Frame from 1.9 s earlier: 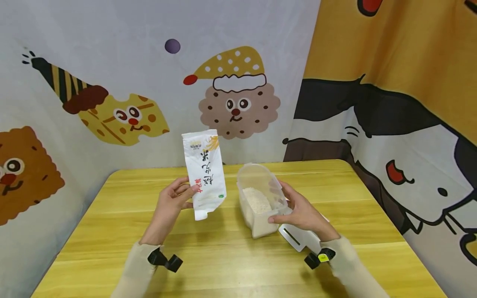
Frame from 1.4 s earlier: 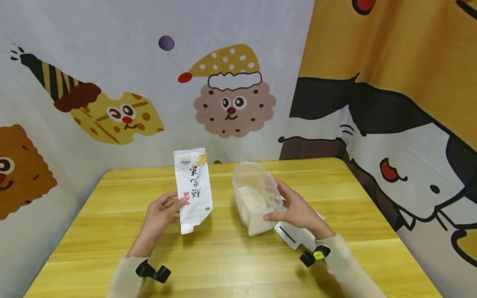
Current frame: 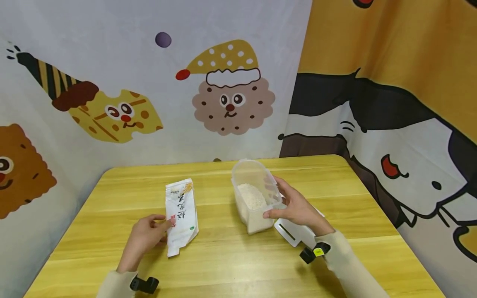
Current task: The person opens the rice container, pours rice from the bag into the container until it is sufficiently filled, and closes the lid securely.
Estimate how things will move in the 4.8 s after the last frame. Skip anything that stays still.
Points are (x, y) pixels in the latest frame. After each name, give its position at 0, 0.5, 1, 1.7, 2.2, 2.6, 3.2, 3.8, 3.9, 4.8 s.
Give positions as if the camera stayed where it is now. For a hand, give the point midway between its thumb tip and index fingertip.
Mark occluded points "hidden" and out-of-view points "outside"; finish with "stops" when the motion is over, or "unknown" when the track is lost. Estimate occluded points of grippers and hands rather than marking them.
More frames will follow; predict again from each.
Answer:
left hand: (169, 221) (174, 206) (198, 198) (226, 189) (240, 192) stops
right hand: (266, 194) (267, 194) (267, 194) (268, 194) (268, 195) (267, 195) (270, 197) (284, 199) (287, 200) (308, 226)

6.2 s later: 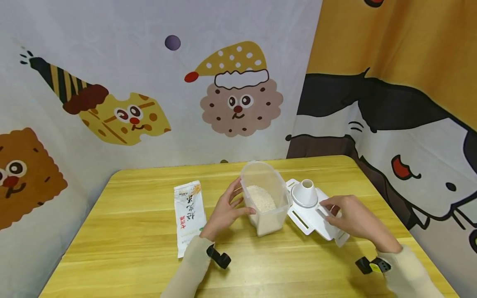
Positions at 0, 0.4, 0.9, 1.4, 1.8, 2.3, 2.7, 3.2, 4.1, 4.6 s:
clear plastic rice container: (265, 199) (265, 199) (266, 198) (265, 199) (265, 200) (266, 206) (267, 212) (266, 217) stops
white lid with spout: (313, 210) (315, 199) (319, 186) (313, 178) (302, 173) (283, 177) (272, 182) (266, 185) (261, 191) (258, 191)
right hand: (326, 213) (328, 203) (336, 192) (331, 182) (316, 177) (297, 179) (285, 181) (275, 182) (272, 189) (269, 190)

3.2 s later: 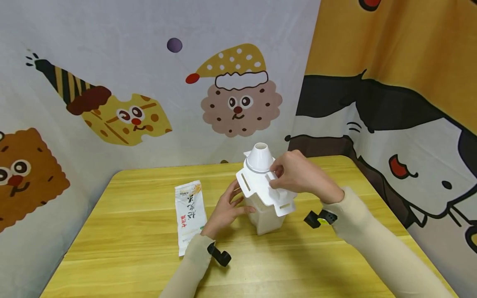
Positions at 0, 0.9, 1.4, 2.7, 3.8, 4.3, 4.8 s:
right hand: (274, 181) (271, 188) (269, 189) (268, 203) (266, 202) (268, 190) (270, 190)

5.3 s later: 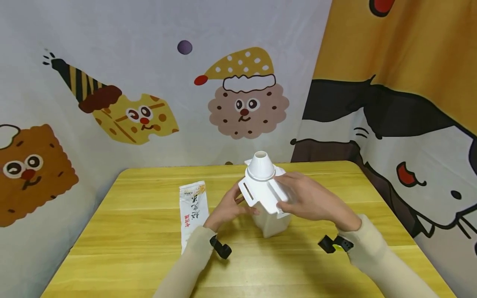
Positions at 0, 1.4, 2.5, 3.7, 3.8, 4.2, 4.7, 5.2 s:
left hand: (256, 193) (252, 190) (254, 195) (251, 196) (251, 196) (253, 199) (260, 202) (255, 204)
right hand: (277, 192) (285, 189) (287, 187) (288, 185) (289, 185) (290, 183) (292, 180) (285, 185)

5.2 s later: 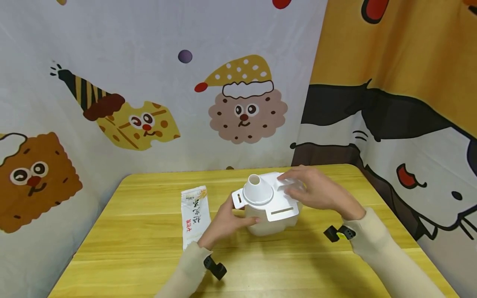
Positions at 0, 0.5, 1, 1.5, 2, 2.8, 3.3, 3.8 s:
right hand: (285, 188) (277, 199) stops

